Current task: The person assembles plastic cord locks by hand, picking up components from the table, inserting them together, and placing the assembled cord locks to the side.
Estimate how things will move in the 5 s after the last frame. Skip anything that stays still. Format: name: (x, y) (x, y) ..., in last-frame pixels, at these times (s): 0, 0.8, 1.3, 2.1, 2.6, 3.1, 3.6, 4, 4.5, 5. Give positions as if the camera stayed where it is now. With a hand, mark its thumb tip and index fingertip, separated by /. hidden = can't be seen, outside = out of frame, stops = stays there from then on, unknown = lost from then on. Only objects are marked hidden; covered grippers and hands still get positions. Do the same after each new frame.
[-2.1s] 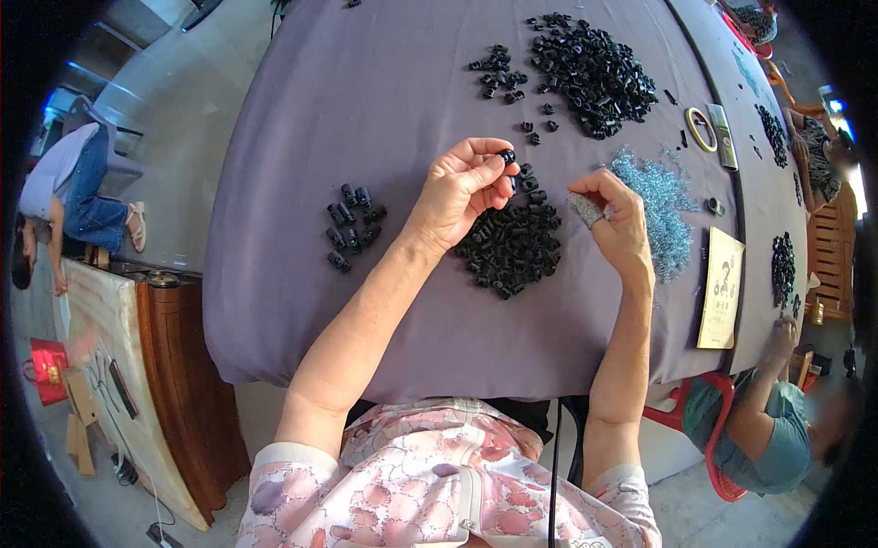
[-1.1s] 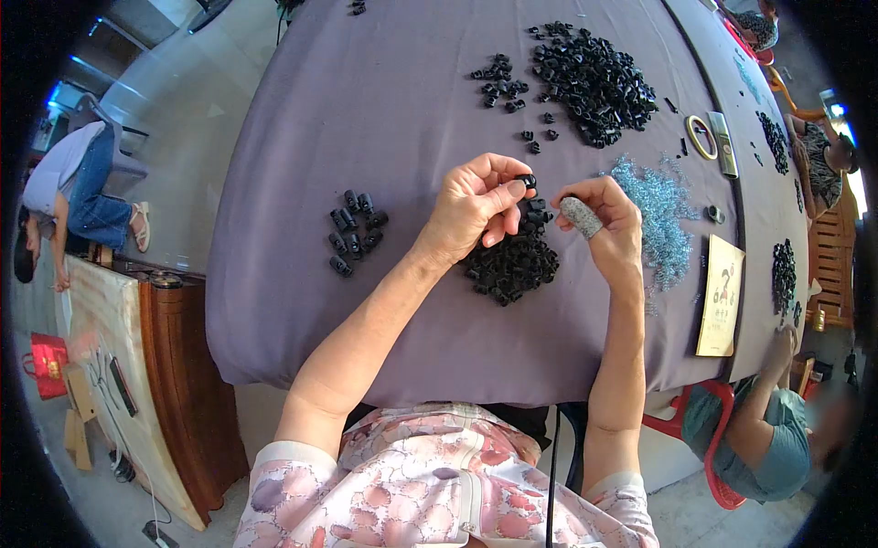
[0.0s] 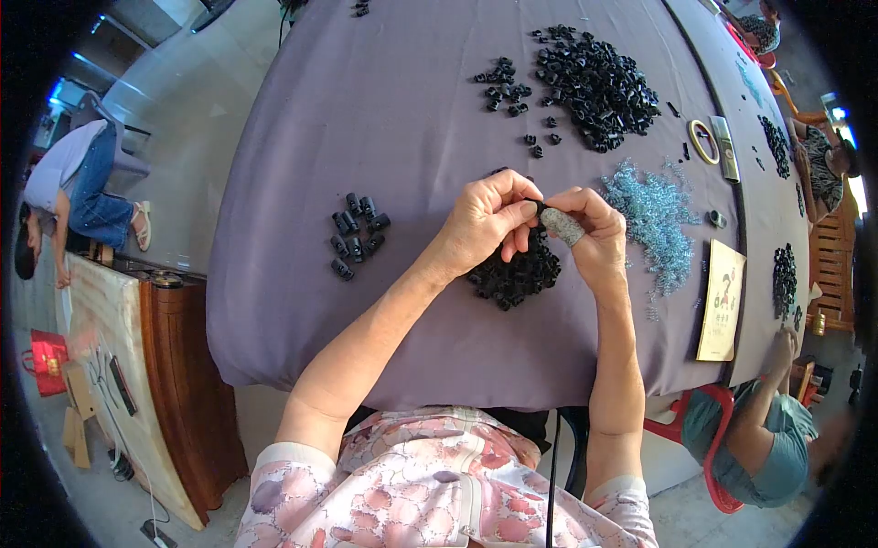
black plastic cord lock body: (536, 208) (542, 234) (536, 241) (531, 221) (535, 219) (536, 214) (540, 223) (541, 228) (544, 223) (540, 221)
left hand: (535, 205)/(540, 203) (542, 230)/(538, 236) (535, 243)/(534, 244) (530, 216)/(531, 221) (533, 215)/(534, 220) (532, 212)/(536, 211) (538, 225)/(538, 227) (537, 229)/(535, 234) (541, 223)/(541, 226) (542, 222)/(543, 226)
right hand: (545, 216)/(549, 208) (542, 245)/(559, 241) (531, 256)/(547, 250) (529, 235)/(538, 225) (535, 233)/(543, 223) (542, 225)/(549, 215) (543, 231)/(556, 233) (536, 241)/(555, 238) (542, 232)/(556, 231) (547, 225)/(556, 229)

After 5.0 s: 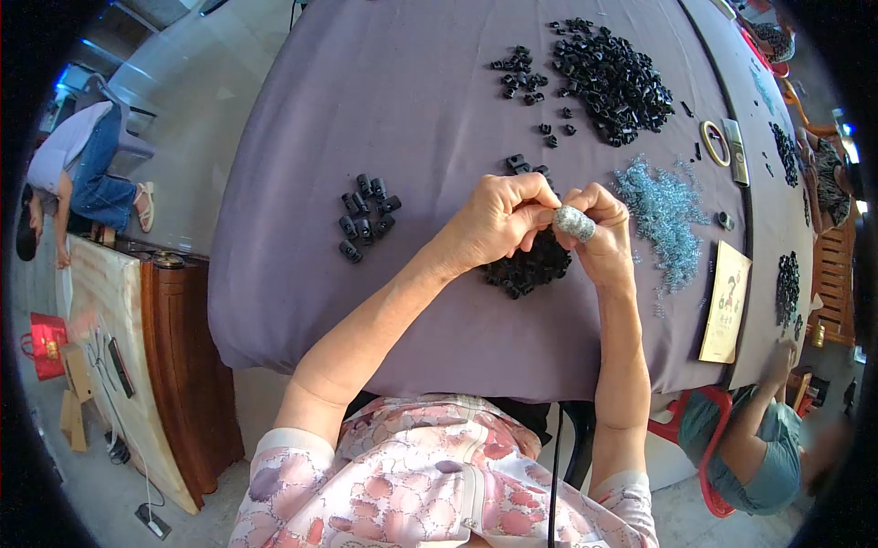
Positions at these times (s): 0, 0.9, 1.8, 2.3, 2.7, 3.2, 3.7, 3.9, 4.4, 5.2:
black plastic cord lock body: (556, 210) (550, 199) (552, 201) (554, 203) (554, 205) (558, 219) (556, 232) (554, 239) (544, 237) (546, 203)
left hand: (558, 211)/(558, 215) (544, 189)/(546, 194) (547, 196)/(550, 194) (552, 200)/(553, 198) (552, 203)/(553, 201) (554, 218)/(553, 221) (552, 235)/(551, 235) (549, 242)/(548, 242) (540, 241)/(541, 241) (540, 196)/(545, 195)
right hand: (562, 214)/(571, 218) (558, 214)/(559, 197) (565, 195)/(559, 204) (568, 196)/(562, 205) (563, 206)/(567, 205) (559, 227)/(572, 227) (552, 244)/(568, 238) (552, 250)/(568, 244) (536, 248)/(555, 245) (552, 215)/(552, 204)

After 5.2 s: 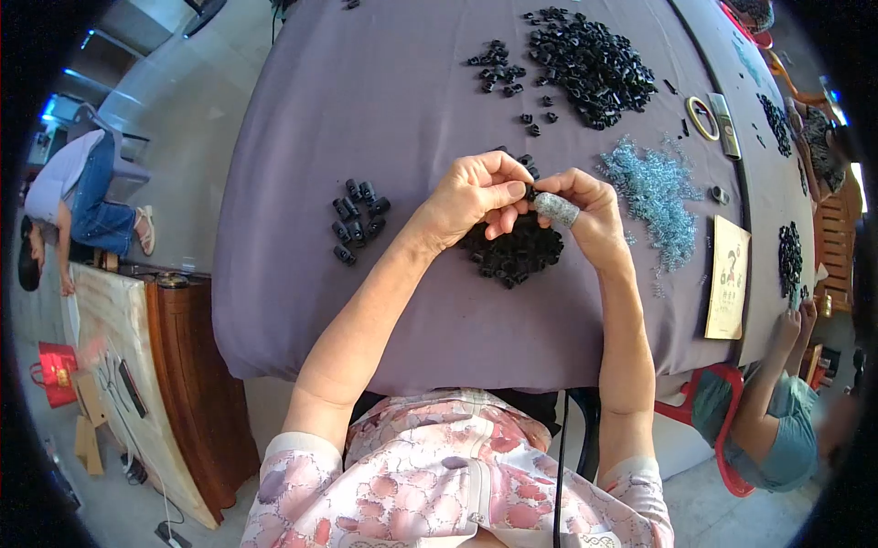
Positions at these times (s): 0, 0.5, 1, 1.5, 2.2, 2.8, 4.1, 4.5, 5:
black plastic cord lock body: (530, 190) (509, 160) (501, 152) (511, 161) (531, 177) (536, 183) (538, 206) (539, 202) (536, 187)
small black plastic insert: hidden hidden hidden (549, 198) (553, 178) (543, 184) hidden hidden hidden
left hand: (523, 184)/(528, 183) (502, 155)/(507, 155) (494, 147)/(496, 147) (504, 155)/(508, 153) (526, 176)/(528, 168) (529, 181)/(533, 177) (537, 207)/(539, 208) (539, 203)/(540, 205) (536, 186)/(534, 187)
right hand: (538, 201)/(537, 191) (573, 188)/(566, 175) (570, 204)/(570, 192) (568, 208)/(561, 193) (563, 181)/(559, 167) (551, 186)/(546, 180) (538, 213)/(548, 211) (541, 206)/(554, 211) (555, 186)/(561, 189)

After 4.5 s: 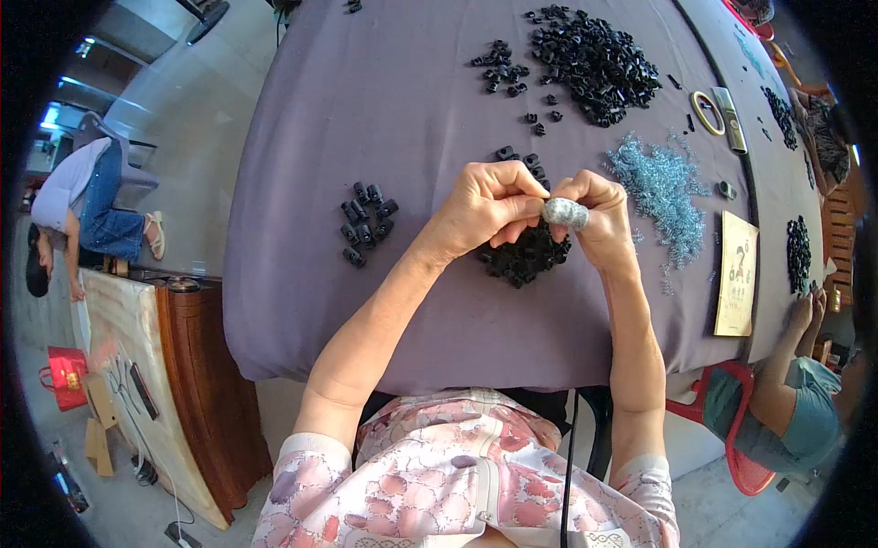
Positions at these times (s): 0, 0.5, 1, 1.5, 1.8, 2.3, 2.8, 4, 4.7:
black plastic cord lock body: (545, 201) (541, 187) (523, 169) (523, 172) (533, 180) (538, 178) (542, 184) (540, 183) (538, 189)
small black plastic insert: hidden hidden hidden (548, 209) (548, 195) (548, 181) (549, 185) (544, 180) (542, 189)
left hand: (545, 202)/(546, 204) (541, 185)/(540, 187) (514, 161)/(520, 163) (509, 163)/(526, 164) (521, 171)/(534, 171) (529, 173)/(533, 169) (534, 178)/(540, 174) (534, 178)/(537, 180) (536, 189)/(535, 190)
right hand: (547, 205)/(560, 210) (560, 185)/(566, 188) (585, 214)/(571, 200) (573, 219)/(555, 202) (568, 208)/(557, 190) (559, 192)/(547, 167) (555, 192)/(554, 186) (545, 192)/(548, 189) (539, 199)/(546, 194)

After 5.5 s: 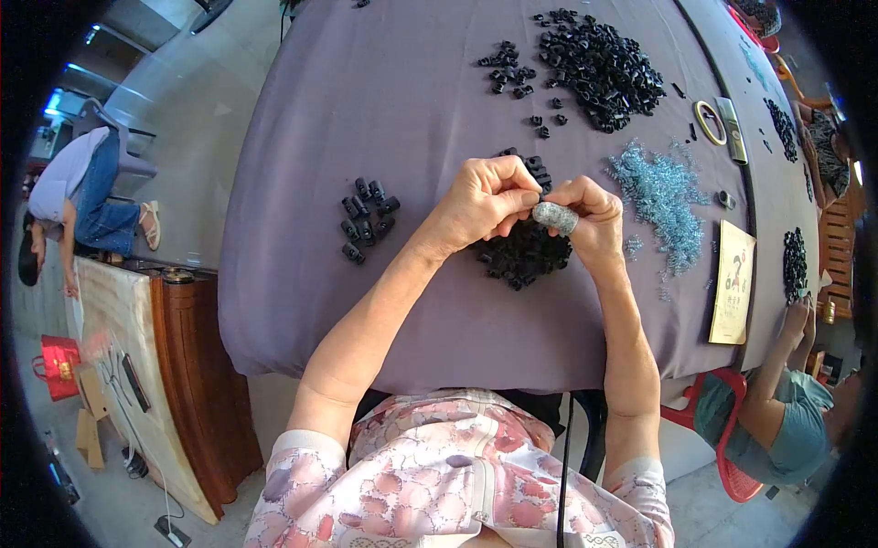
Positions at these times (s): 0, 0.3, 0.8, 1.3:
black plastic cord lock body: (540, 197) (541, 199) (544, 189) (532, 178)
left hand: (538, 194)/(537, 196) (539, 197)/(535, 203) (541, 187)/(549, 187) (526, 170)/(538, 172)
right hand: (538, 208)/(547, 208) (536, 211)/(546, 209) (548, 197)/(549, 192) (573, 207)/(566, 191)

